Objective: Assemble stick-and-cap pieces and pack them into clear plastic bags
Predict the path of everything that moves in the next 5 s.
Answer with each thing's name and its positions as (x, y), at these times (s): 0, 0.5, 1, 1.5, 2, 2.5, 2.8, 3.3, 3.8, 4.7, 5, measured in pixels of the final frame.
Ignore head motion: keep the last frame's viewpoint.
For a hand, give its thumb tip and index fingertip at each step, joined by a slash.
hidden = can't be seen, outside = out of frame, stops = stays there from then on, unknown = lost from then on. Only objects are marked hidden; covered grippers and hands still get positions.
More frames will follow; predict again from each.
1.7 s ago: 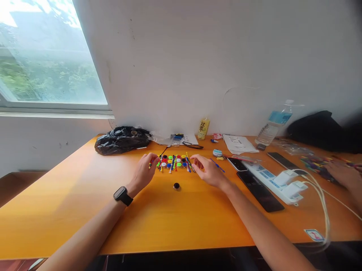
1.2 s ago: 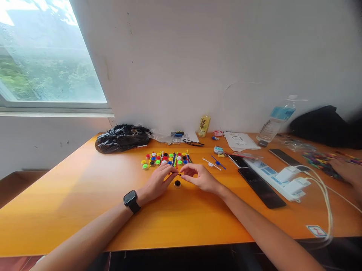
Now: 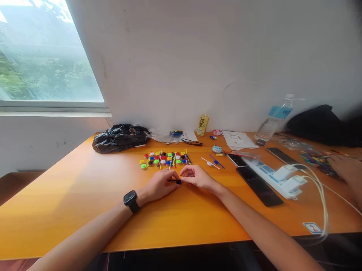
black plastic stick: (174, 180) (176, 181) (178, 181) (179, 181) (180, 181) (182, 179) (182, 178) (178, 183) stops
left hand: (179, 184)/(178, 182) (179, 184)/(179, 185) (179, 184)/(178, 186) (178, 184)/(177, 186) (178, 182)/(177, 176) (175, 181)/(177, 175) (177, 180)/(178, 174) (172, 169)/(174, 166) (172, 169)/(173, 168) (142, 156)/(146, 157) (145, 165)/(147, 160)
right hand: (179, 180)/(180, 177) (179, 179)/(180, 177) (179, 180)/(179, 177) (178, 180)/(179, 177) (183, 171)/(185, 172) (185, 169)/(187, 171) (185, 168)/(184, 169) (190, 159)/(191, 169) (186, 169)/(189, 174) (188, 166)/(193, 173) (187, 166)/(194, 174)

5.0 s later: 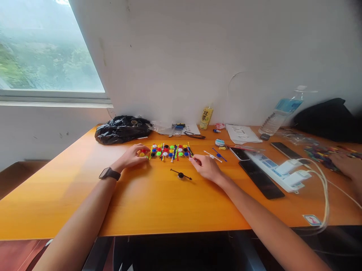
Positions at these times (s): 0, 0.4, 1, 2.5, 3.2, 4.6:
black round cap: (181, 175) (181, 175) (181, 175) (181, 175) (181, 175) (210, 157)
black plastic stick: (181, 175) (181, 175) (181, 175) (181, 175) (181, 178) (207, 156)
right hand: (190, 159)/(197, 166) (190, 160)/(196, 168) (190, 161)/(195, 168) (189, 163)/(191, 168) (185, 175)/(181, 174) (206, 155)/(209, 157)

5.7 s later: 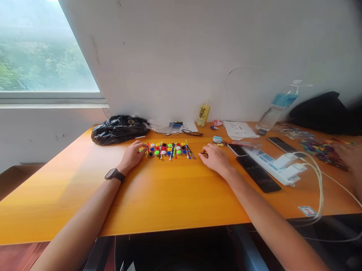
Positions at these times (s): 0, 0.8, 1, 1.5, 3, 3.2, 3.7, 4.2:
red plastic stick: (148, 148) (165, 152) (180, 163) hidden (176, 171) (175, 171) (176, 173) hidden
left hand: (148, 148)/(148, 148) (163, 152)/(165, 152) (180, 169)/(182, 171) (180, 179)/(181, 170) (180, 176)/(180, 174) stops
right hand: (201, 153)/(204, 155) (188, 154)/(186, 154) (182, 165)/(176, 165) (185, 159)/(181, 159) (178, 171)/(179, 168) stops

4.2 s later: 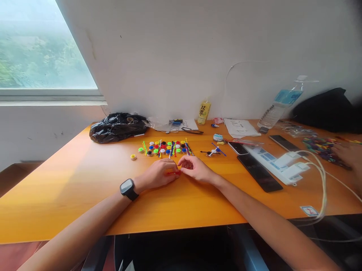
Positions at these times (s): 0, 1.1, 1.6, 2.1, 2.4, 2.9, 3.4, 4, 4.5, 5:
red round cap: hidden (178, 172) (178, 172) (178, 172) (178, 172) (178, 172) (177, 171) (194, 159) (205, 150) hidden
red plastic stick: hidden (177, 172) (177, 172) (177, 172) (177, 172) (177, 172) (174, 177) (195, 160) (199, 149) hidden
green round cap: (141, 150) (141, 150) (141, 150) (140, 149) (140, 149) (139, 149) (137, 148) (139, 148) (141, 148) (179, 175)
green plastic stick: (145, 148) (145, 148) (145, 148) (145, 148) (145, 148) (143, 145) (140, 144) (142, 143) (149, 141) (186, 183)
left hand: (178, 175)/(179, 175) (172, 159)/(173, 159) (169, 156)/(171, 157) (143, 144)/(141, 143) (144, 145)/(143, 149) (146, 146)/(146, 145) (142, 146)/(143, 147) (141, 146)/(142, 147) (148, 145)/(150, 147) (185, 178)/(188, 176)
right hand: (180, 170)/(179, 167) (183, 158)/(184, 159) (187, 153)/(192, 161) (186, 155)/(192, 162) (186, 155)/(192, 162) (185, 158)/(188, 163) (178, 174)/(174, 171) (195, 161)/(195, 163) (207, 152)/(205, 152) (192, 156)/(190, 157)

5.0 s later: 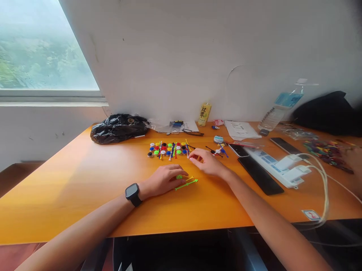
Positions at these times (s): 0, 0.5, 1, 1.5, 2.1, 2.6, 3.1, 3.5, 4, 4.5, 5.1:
yellow round cap: hidden hidden hidden hidden hidden hidden (174, 177) (181, 178) stops
green round cap: (179, 177) (178, 177) (178, 176) (178, 176) (177, 174) (176, 167) (179, 162) (175, 167) (170, 173) (176, 182) (176, 179)
green plastic stick: (187, 184) (190, 183) (190, 182) (189, 182) (185, 176) (186, 173) (187, 170) (179, 170) (181, 172) (183, 165) (182, 166)
yellow plastic stick: (187, 180) (187, 180) (187, 179) (187, 179) (184, 176) (180, 174) (183, 167) (179, 173) (182, 174) hidden hidden
left hand: (185, 180)/(188, 178) (185, 187)/(187, 179) (184, 187)/(188, 179) (184, 186)/(187, 179) (183, 183)/(184, 176) (176, 169)/(177, 164) (172, 176)/(180, 167) (178, 176)/(184, 167) (180, 176)/(181, 169) (175, 181)/(184, 174) (181, 181)/(187, 178)
right hand: (192, 158)/(191, 159) (197, 153)/(194, 152) (194, 151)/(194, 150) (191, 157)/(189, 153) (195, 154)/(189, 157) (187, 173)/(186, 175) (196, 170)/(194, 170) (187, 171)/(186, 170) (188, 169)/(187, 170) (189, 167)/(188, 168) (186, 166)/(185, 168)

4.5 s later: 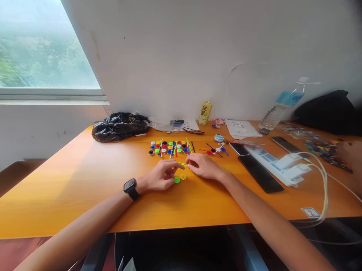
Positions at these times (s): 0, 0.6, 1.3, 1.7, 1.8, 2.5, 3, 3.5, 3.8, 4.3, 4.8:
green round cap: (177, 180) (177, 178) (172, 174) (176, 181) (177, 181) (181, 186) stops
green plastic stick: (183, 164) (182, 165) (183, 164) (183, 163) (184, 164) (190, 148) stops
left hand: (175, 179)/(184, 173) (182, 180)/(187, 176) (180, 175)/(183, 173) (179, 175)/(183, 172) (177, 176)/(183, 172) (178, 166)/(180, 160) (178, 168)/(180, 168) (180, 173)/(180, 174) stops
right hand: (190, 165)/(189, 166) (186, 165)/(185, 166) (188, 163)/(188, 164) (189, 162)/(189, 164) (189, 162)/(189, 164) (182, 165)/(182, 166) (184, 167)/(182, 169) (182, 172)/(181, 169) stops

